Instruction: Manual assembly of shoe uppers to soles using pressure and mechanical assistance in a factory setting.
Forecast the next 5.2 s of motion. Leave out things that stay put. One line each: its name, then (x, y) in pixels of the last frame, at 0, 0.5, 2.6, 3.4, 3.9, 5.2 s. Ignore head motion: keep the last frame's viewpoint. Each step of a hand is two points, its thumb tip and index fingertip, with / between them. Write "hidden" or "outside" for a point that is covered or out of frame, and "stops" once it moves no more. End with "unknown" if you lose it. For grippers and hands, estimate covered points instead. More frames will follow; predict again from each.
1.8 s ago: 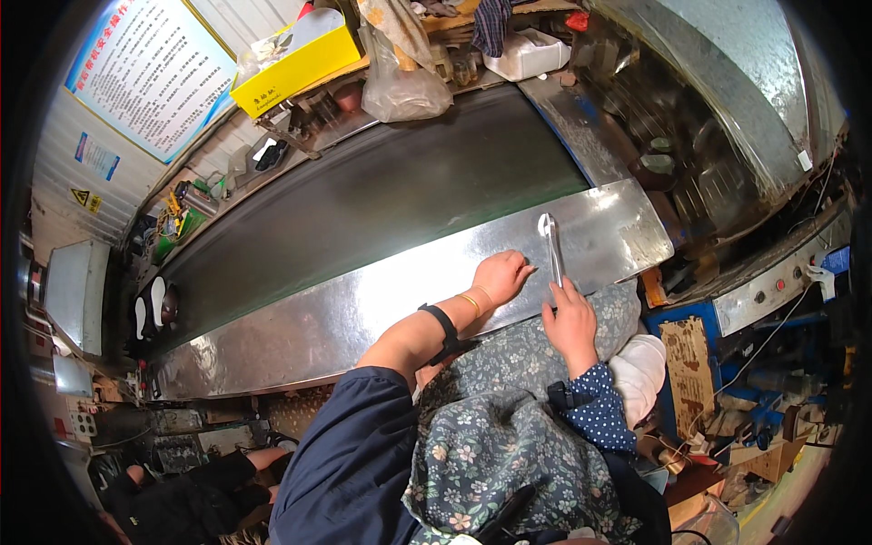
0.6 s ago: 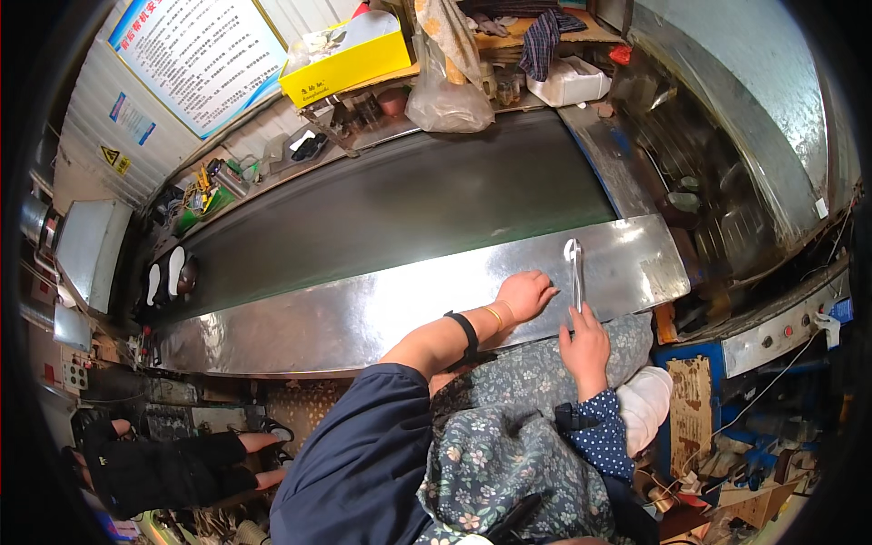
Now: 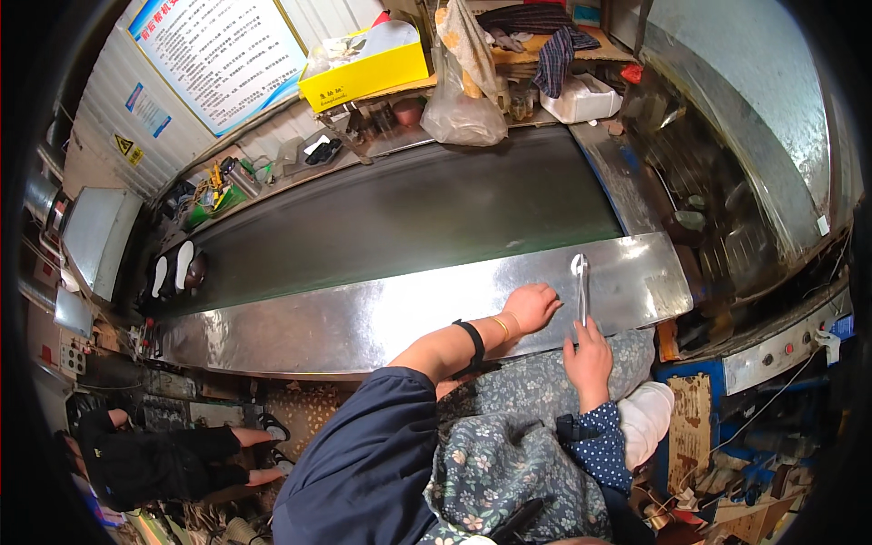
brown leather shoe on last: hidden hidden hidden (322, 258) (316, 270) (607, 400)
left hand: (559, 304)/(548, 302) (557, 303)/(551, 298) (563, 305)/(551, 305) (372, 274)/(346, 256) (356, 251)/(321, 258) (622, 399)/(640, 346)

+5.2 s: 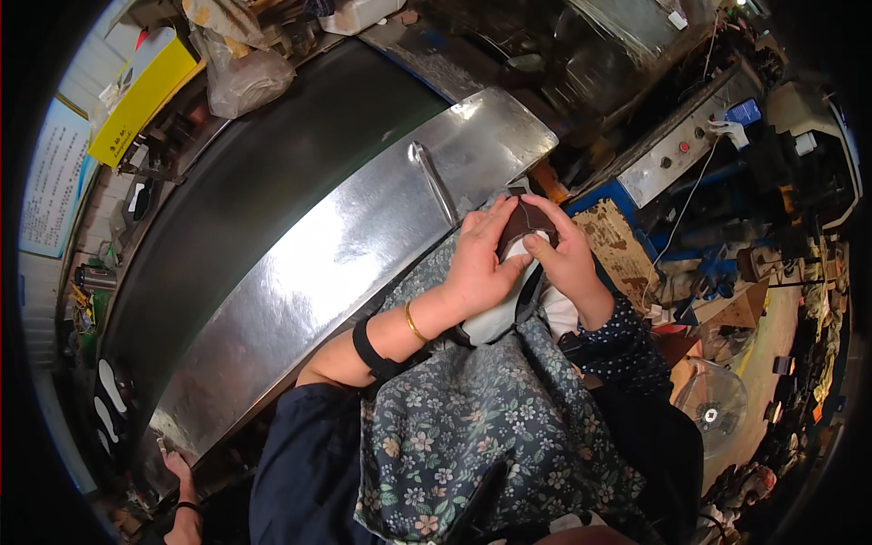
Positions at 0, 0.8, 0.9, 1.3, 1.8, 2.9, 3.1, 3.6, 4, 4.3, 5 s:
brown leather shoe on last: (507, 270) (506, 263) (512, 261) (510, 265) (507, 268) (495, 263) (488, 260) (490, 255) (547, 225) (789, 249) (801, 249)
left hand: (527, 260)/(514, 198) (525, 211)/(519, 172) (527, 214)/(522, 178) (522, 222)/(518, 184) (515, 221)/(509, 194) (476, 227)/(458, 231) (473, 206)/(452, 215) (450, 252)/(440, 259) (483, 205)/(485, 192) (490, 291)/(497, 265) (481, 296)/(485, 281)
right hand: (522, 240)/(523, 199) (536, 202)/(537, 192) (544, 198)/(542, 196) (532, 197)/(533, 192) (555, 253)/(534, 255) (491, 268)/(513, 242) (482, 260)/(509, 234) (491, 255)/(516, 229) (521, 266)/(544, 208) (705, 273)/(733, 243) (749, 237)/(771, 226)

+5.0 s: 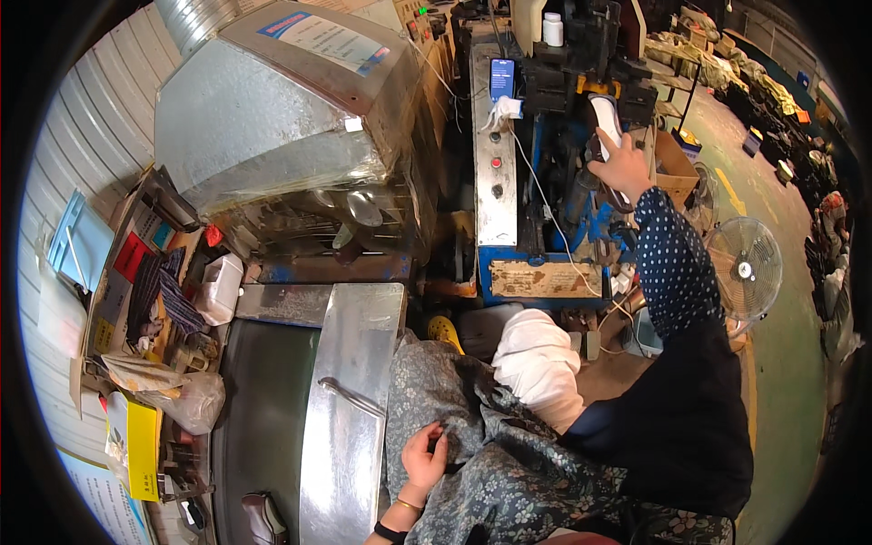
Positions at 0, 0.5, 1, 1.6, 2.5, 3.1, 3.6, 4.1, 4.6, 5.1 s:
brown leather shoe on last: (609, 143) (576, 134) (574, 153) stops
brown leather shoe on last: (264, 520) (264, 520) (258, 519) (245, 501) (421, 450) (424, 438) (417, 432) (437, 437) (412, 430) (422, 423)
left hand: (444, 439)/(437, 427) (421, 445)/(422, 436) outside (283, 504)/(277, 509) (437, 384)/(393, 357) (426, 391)/(393, 365) (411, 392)/(396, 373) (405, 389)/(404, 366) (383, 397)/(386, 402) (426, 445)/(409, 432)
right hand: (593, 166)/(600, 129) (589, 143)/(596, 122) (561, 167)/(549, 155) (541, 315)/(538, 309) (410, 370)/(399, 355) (446, 385)/(440, 360) (442, 391)/(448, 398) (414, 413)/(403, 402) (418, 407)/(422, 384) (432, 407)/(433, 383)

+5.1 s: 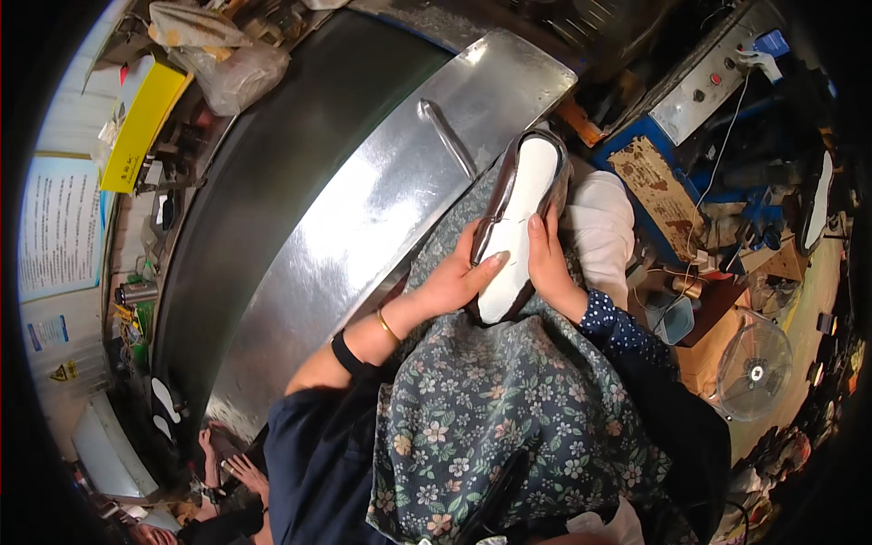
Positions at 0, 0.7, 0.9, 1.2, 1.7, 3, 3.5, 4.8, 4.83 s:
metal lasting pliers: (446, 135) (446, 135) (446, 135) (446, 135) (446, 135) (459, 217) (457, 249) (449, 125) (449, 125)
brown leather shoe on last: (817, 200) (827, 189) (836, 207) (771, 166) (483, 301) (434, 294) (429, 293) (560, 49) (564, 45)
brown leather shoe on last: (518, 226) (373, 198) (376, 199) stops
left hand: (498, 252)/(484, 223) (402, 287)/(388, 252) (450, 276)/(447, 251) (544, 207)/(551, 187) (449, 278)/(471, 250) (470, 299)/(440, 245) (470, 293)/(444, 257) (375, 212)/(334, 187) (374, 214)/(334, 191)
right hand: (533, 216)/(542, 191) (795, 205)/(827, 204) (799, 217)/(825, 213) (713, 241)/(757, 209) (545, 271)/(525, 198) (516, 283)/(507, 277) (501, 300)/(522, 280) (564, 48)/(577, 45) (564, 41)/(583, 40)

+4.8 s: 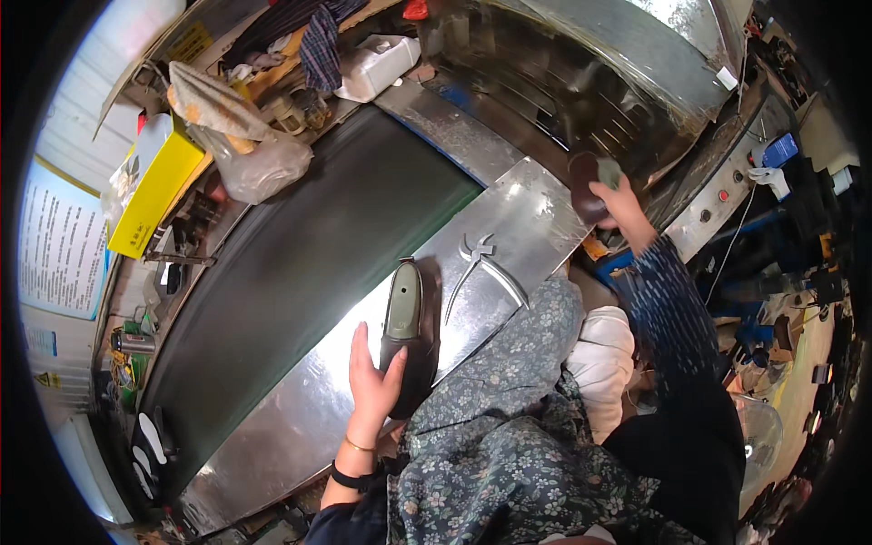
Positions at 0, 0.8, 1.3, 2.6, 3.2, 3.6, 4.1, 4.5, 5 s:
brown leather shoe on last: (593, 188) (582, 149) stops
brown leather shoe on last: (409, 335) (666, 311) (813, 303) (818, 275) (828, 314) hidden hidden hidden hidden
left hand: (402, 351)/(363, 323) (526, 394)/(532, 343) (486, 387)/(489, 368) (499, 390)/(503, 380) (482, 382)/(488, 366) (385, 371)/(367, 350) (456, 345)/(435, 315) (456, 340)/(436, 312) (449, 337)/(429, 309)
right hand: (592, 182)/(607, 175) (671, 373)/(693, 311) (800, 316)/(818, 297) (798, 275)/(816, 262) (771, 285)/(778, 273) (579, 338)/(579, 330) (580, 331)/(583, 328) (580, 333)/(584, 330) (783, 257)/(788, 236)

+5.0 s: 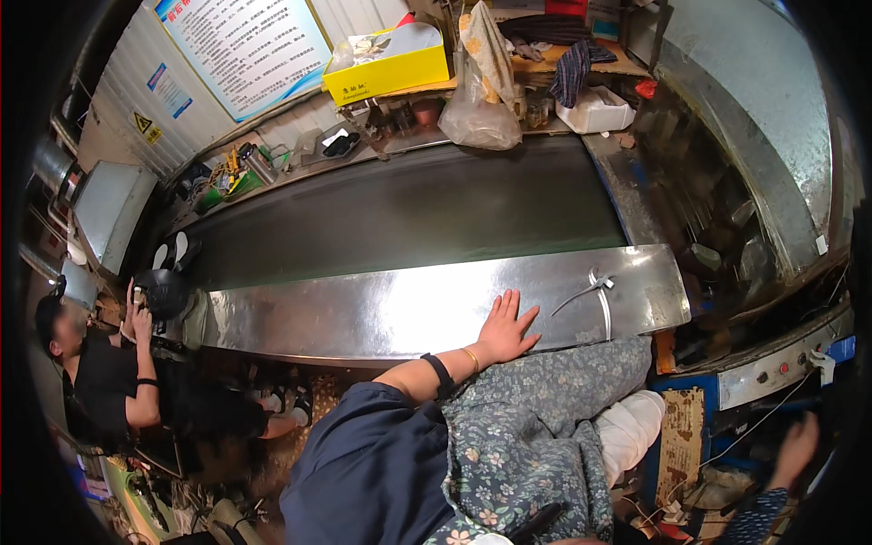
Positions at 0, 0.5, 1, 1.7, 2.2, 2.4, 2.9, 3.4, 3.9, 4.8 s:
brown leather shoe on last: hidden hidden (776, 460) (558, 424) (640, 297) (684, 241) (701, 259) stops
left hand: (537, 336)/(536, 306) (529, 336)/(529, 308) (546, 339)/(548, 319) (593, 412)/(583, 400) (554, 294)/(561, 278) (566, 296)/(574, 282) (544, 285)/(553, 272) (544, 272)/(550, 257) (544, 275)/(550, 261) (547, 282)/(556, 269)

